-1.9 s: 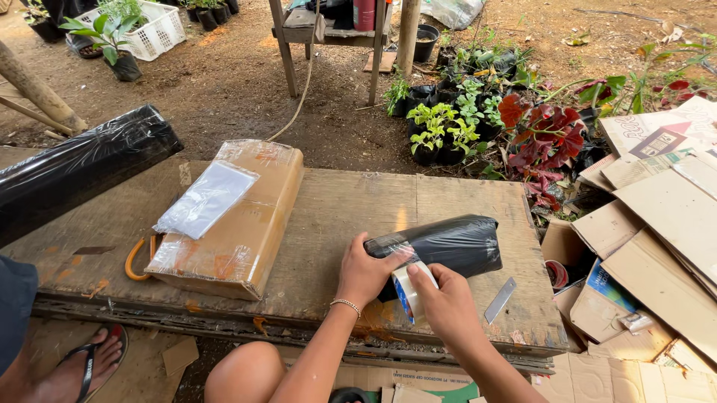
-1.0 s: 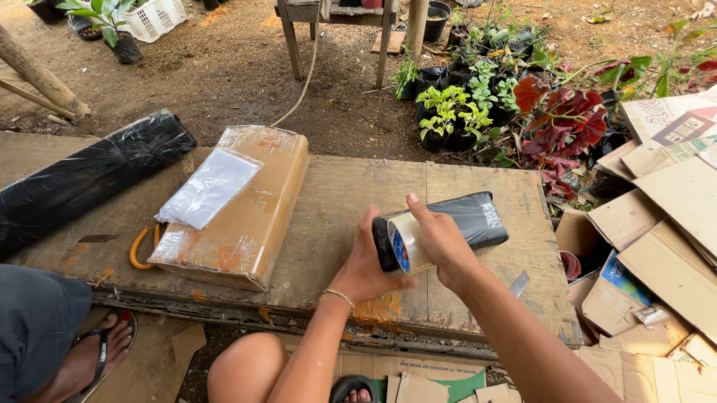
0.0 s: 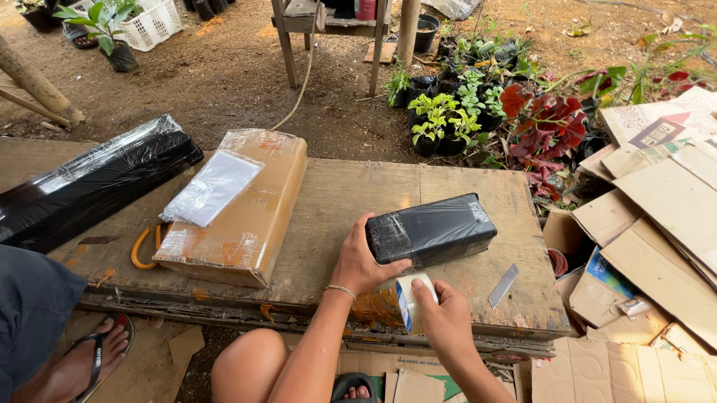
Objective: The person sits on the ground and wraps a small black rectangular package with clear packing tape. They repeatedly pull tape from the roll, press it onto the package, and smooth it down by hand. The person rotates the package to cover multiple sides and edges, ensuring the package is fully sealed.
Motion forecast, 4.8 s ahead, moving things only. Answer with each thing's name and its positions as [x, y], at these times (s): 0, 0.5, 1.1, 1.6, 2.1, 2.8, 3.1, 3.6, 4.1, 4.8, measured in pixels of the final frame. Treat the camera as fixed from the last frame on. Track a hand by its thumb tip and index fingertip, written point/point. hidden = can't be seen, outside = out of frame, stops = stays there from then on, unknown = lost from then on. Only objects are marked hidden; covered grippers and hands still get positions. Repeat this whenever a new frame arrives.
small black wrapped package: [431, 233] [435, 253] [421, 247] [421, 247] [421, 247] [421, 247] [421, 247] [421, 247] [421, 231] [416, 232]
clear packing tape roll: [416, 301] [400, 326] [388, 325] [388, 333] [389, 332] [398, 327] [395, 325] [402, 326] [392, 368] [408, 387]
metal cutter blade: [503, 285] [503, 285] [503, 285] [484, 297] [446, 311] [401, 280] [415, 279] [446, 287] [477, 295] [477, 295]
left hand: [409, 265]/[372, 213] [405, 282]/[372, 228] [378, 298]/[369, 297] [383, 303]/[392, 295] [385, 299]/[394, 295] [392, 293]/[400, 295] [391, 289]/[401, 289] [397, 289]/[408, 289] [407, 329]/[417, 335] [427, 357]/[436, 362]
right hand: [419, 282]/[412, 293] [405, 308]/[398, 318] [390, 305]/[388, 318] [473, 338]/[475, 289] [457, 321]/[453, 307] [429, 277]/[409, 269] [439, 284]/[433, 277] [410, 272]/[411, 226] [372, 279]/[359, 215] [450, 261]/[423, 203]

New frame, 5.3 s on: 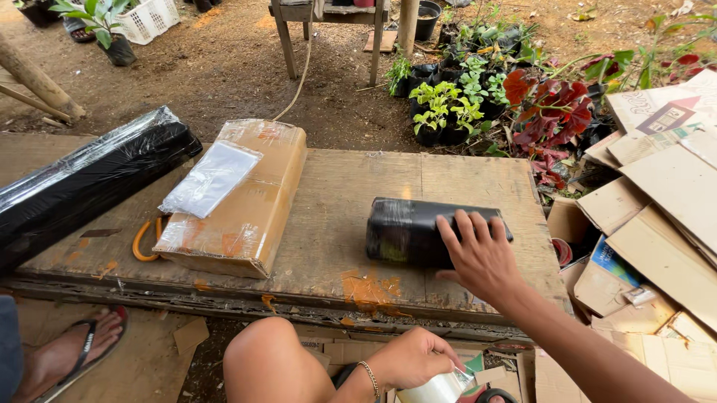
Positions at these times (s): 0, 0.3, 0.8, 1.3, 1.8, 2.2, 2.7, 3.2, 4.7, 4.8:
small black wrapped package: [435, 233] [434, 248] [429, 236] [429, 251] [427, 252] [438, 257] stops
clear packing tape roll: [431, 391] [431, 399] [411, 326] [425, 329] [428, 312] [458, 267] [441, 276] [433, 276] [440, 313] [440, 313]
left hand: [448, 367]/[459, 371] [444, 378]/[452, 383] [411, 295]/[425, 295] [419, 305]/[426, 295] [427, 296]/[427, 276] [458, 234]/[458, 230] [442, 228]/[438, 234] [434, 222]/[431, 228] [426, 232]/[419, 235] [426, 236]/[419, 239]
right hand: [439, 274]/[440, 213] [456, 295]/[459, 227] [461, 277]/[461, 219] [460, 291]/[466, 222] [468, 291]/[455, 216] [446, 308]/[446, 289] [428, 319]/[433, 286] [427, 317]/[428, 299] [445, 310]/[443, 312] [446, 310]/[446, 315]

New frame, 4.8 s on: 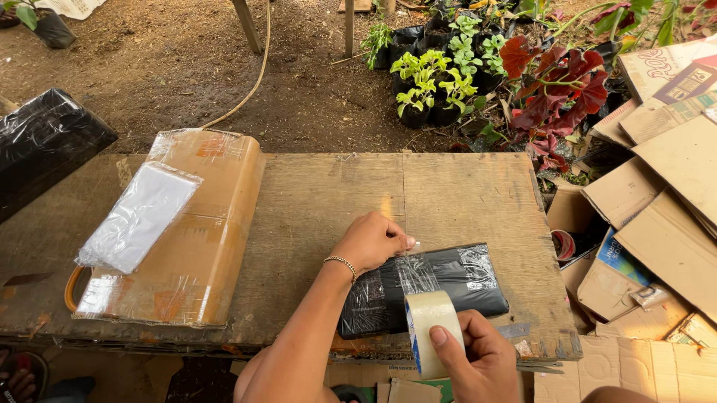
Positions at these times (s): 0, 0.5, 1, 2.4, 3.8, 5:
small black wrapped package: [423, 289] [423, 289] [423, 289] [426, 294] [424, 261] [421, 270]
clear packing tape roll: [434, 332] [438, 327] [436, 315] [439, 323] [432, 313] [431, 273]
left hand: [415, 244]/[408, 245] [429, 227]/[410, 241] [383, 269]/[384, 214] [395, 332]/[383, 266] [401, 309]/[377, 226] [405, 308]/[384, 228]
right hand: [439, 331]/[440, 333] [441, 324]/[439, 325] [440, 310]/[431, 304] [442, 316]/[429, 314] [436, 301]/[426, 310] [444, 267]/[432, 270]

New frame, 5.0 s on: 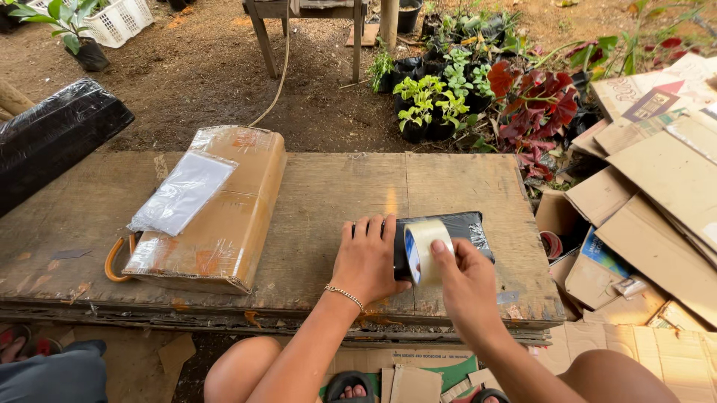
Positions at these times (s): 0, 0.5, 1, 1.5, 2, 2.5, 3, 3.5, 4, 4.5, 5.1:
small black wrapped package: [420, 246] [423, 246] [422, 269] [424, 249] [416, 242] [418, 247] [415, 254] [412, 234] [415, 237] [419, 255] [413, 229]
clear packing tape roll: [428, 251] [431, 304] [431, 294] [413, 243] [432, 289] [433, 305] [426, 258] [420, 242] [426, 298] [436, 293] [417, 233]
left hand: [406, 287]/[389, 217] [408, 289]/[386, 216] [395, 304]/[383, 261] [401, 311]/[380, 221] [398, 286]/[377, 216] [404, 291]/[379, 220] [401, 274]/[377, 214] [398, 282]/[373, 208] [396, 284]/[376, 210] [407, 296]/[382, 244] [405, 284]/[378, 206]
right hand: [439, 244]/[429, 250] [439, 296]/[428, 304] [438, 289]/[430, 281] [421, 222]/[417, 239] [441, 275]/[429, 284] [440, 293]/[432, 296] [437, 243]/[426, 247] [429, 231]/[426, 244] [430, 288]/[424, 296] [441, 274]/[435, 286] [421, 226]/[413, 234]

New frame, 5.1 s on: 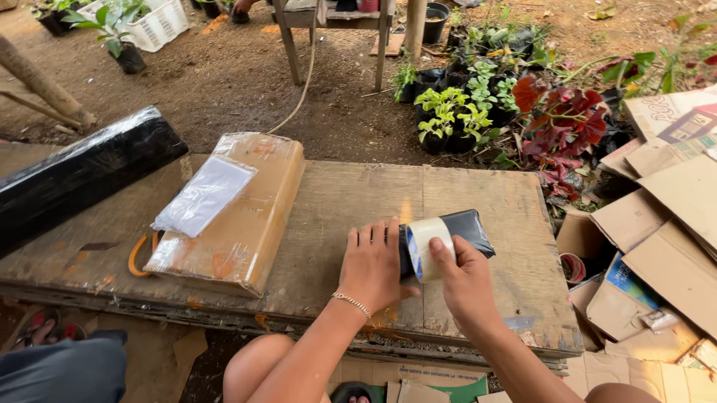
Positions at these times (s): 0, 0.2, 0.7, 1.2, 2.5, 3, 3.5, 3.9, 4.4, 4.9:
small black wrapped package: [426, 244] [423, 244] [430, 251] [432, 262] [434, 262] [432, 237] [440, 257] [440, 261] stops
clear packing tape roll: [429, 249] [436, 276] [441, 307] [443, 261] [449, 288] [436, 237] [450, 288] [445, 314] [439, 319] [439, 319]
left hand: [414, 298]/[392, 219] [409, 286]/[391, 217] [411, 300]/[397, 226] [419, 289]/[403, 221] [419, 292]/[401, 239] [412, 276]/[405, 210] [420, 298]/[405, 229] [421, 298]/[403, 229] [415, 307]/[427, 223] [411, 307]/[464, 254]
right hand: [433, 241]/[425, 249] [446, 259]/[431, 264] [441, 292]/[432, 298] [445, 229]/[434, 245] [458, 277]/[445, 286] [439, 219]/[429, 225] [453, 275]/[442, 280] [446, 309]/[438, 308] [441, 313]/[430, 318] [477, 307]/[472, 298]

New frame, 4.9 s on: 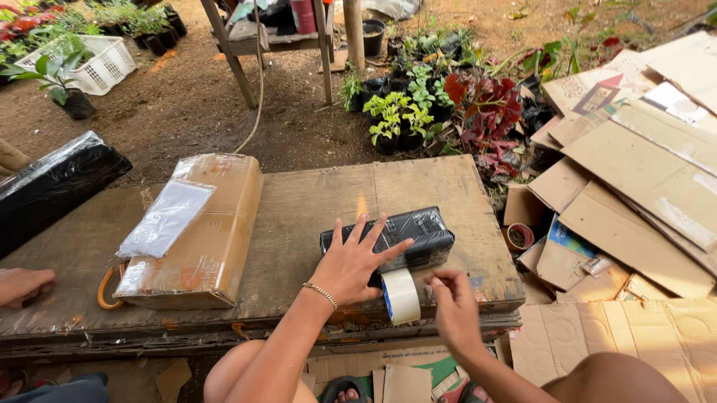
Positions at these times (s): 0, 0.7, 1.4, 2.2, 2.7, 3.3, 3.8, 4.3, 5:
small black wrapped package: [390, 243] [390, 243] [390, 243] [390, 243] [382, 245] [375, 247] stops
clear packing tape roll: [400, 296] [407, 303] [412, 305] [404, 306] [405, 365] [403, 282] [421, 310] [420, 279] [427, 283]
metal cutter blade: [474, 281] [452, 291] hidden hidden [478, 273] stops
left hand: [375, 291]/[412, 234] [408, 296]/[387, 278] [407, 293]/[395, 277] [402, 296]/[402, 280] [411, 359]/[416, 347] [393, 285]/[394, 257] [414, 266]/[407, 272] [408, 240]/[402, 247] [410, 212]/[396, 214]
right hand: [434, 281]/[430, 274] [476, 303]/[476, 296] [447, 279]/[428, 270] [385, 264]/[383, 215] [384, 290]/[380, 221] [418, 341]/[418, 293] [439, 341]/[431, 319] [416, 318]/[419, 302] [430, 286]/[428, 277]

